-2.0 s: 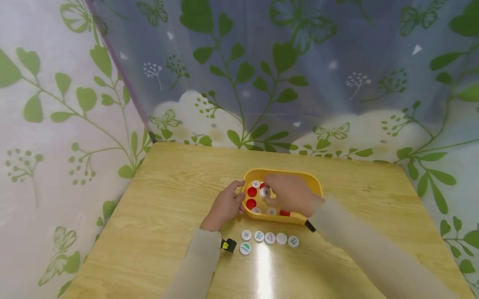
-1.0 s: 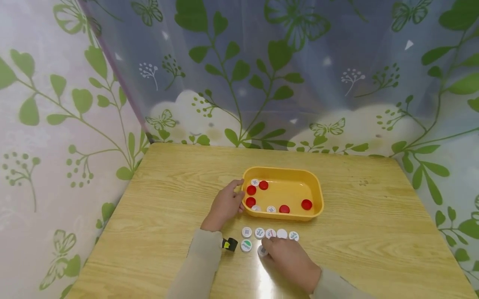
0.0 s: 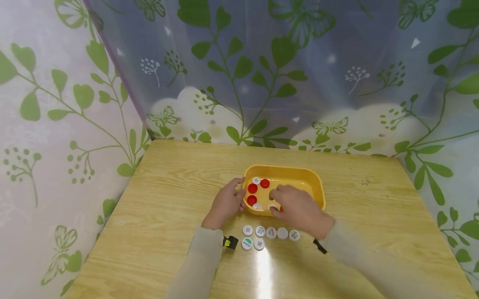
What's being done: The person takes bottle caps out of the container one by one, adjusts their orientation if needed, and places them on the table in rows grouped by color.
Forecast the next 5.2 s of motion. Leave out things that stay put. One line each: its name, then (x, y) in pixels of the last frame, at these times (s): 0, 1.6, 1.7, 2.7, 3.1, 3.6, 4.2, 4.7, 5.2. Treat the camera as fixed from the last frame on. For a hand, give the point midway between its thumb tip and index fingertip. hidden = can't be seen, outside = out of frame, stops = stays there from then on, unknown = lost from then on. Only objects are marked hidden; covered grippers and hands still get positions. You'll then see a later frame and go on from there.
white bottle cap: hidden hidden hidden (261, 198) (275, 261) (273, 264) (271, 247) stops

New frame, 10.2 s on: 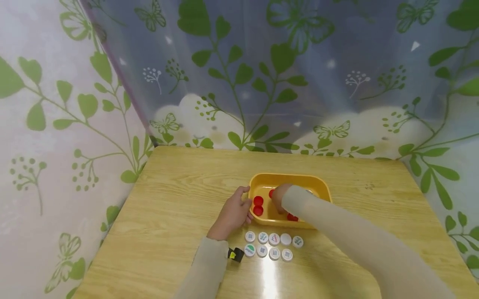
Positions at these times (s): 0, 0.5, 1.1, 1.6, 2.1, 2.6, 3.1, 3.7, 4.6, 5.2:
white bottle cap: hidden hidden (296, 237) (309, 263) (303, 259) (300, 256) stops
red bottle cap: (316, 213) (316, 213) (316, 213) (316, 213) (316, 213) (316, 213) (316, 213) (315, 214) (309, 206) (310, 203)
right hand: (281, 206) (276, 197) (291, 235) (303, 260) (303, 259) (301, 256) (307, 234) (313, 207) (309, 202) (307, 199)

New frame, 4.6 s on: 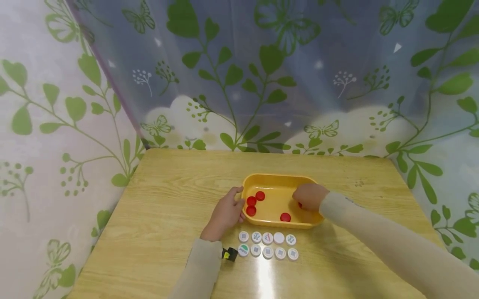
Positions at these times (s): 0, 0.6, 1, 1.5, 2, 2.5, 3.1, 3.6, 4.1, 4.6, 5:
red bottle cap: (301, 204) (301, 202) (283, 191) (244, 276) (249, 270) (250, 275) (244, 275) (241, 275) (240, 268) stops
right hand: (300, 200) (299, 198) (278, 197) (241, 272) (242, 266) (245, 274) (237, 274) (239, 270) (240, 263) (268, 215) (284, 212)

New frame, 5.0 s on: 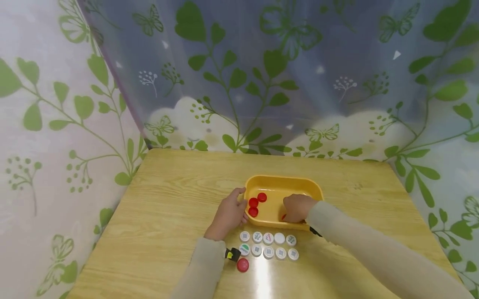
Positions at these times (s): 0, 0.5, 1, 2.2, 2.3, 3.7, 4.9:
red bottle cap: (284, 217) (287, 207) (286, 208) (276, 196) (275, 196) (272, 188) (259, 270)
left hand: (247, 193) (246, 193) (247, 193) (246, 191) (247, 190) (255, 200) (253, 199)
right hand: (285, 213) (287, 205) (286, 204) (276, 194) (277, 195) (272, 191) (259, 269)

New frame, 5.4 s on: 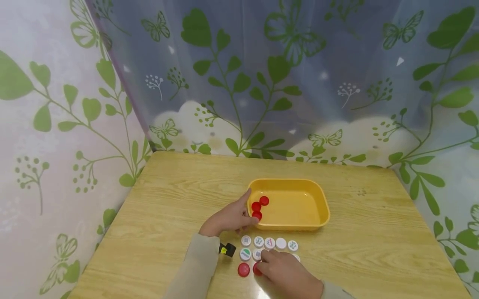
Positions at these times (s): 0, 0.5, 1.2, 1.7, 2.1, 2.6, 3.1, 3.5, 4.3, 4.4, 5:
red bottle cap: (264, 200) (264, 200) (261, 201) hidden hidden hidden (270, 224) (280, 288) (274, 279) (272, 277) (270, 271)
right hand: (257, 266) (265, 225) (262, 199) unknown

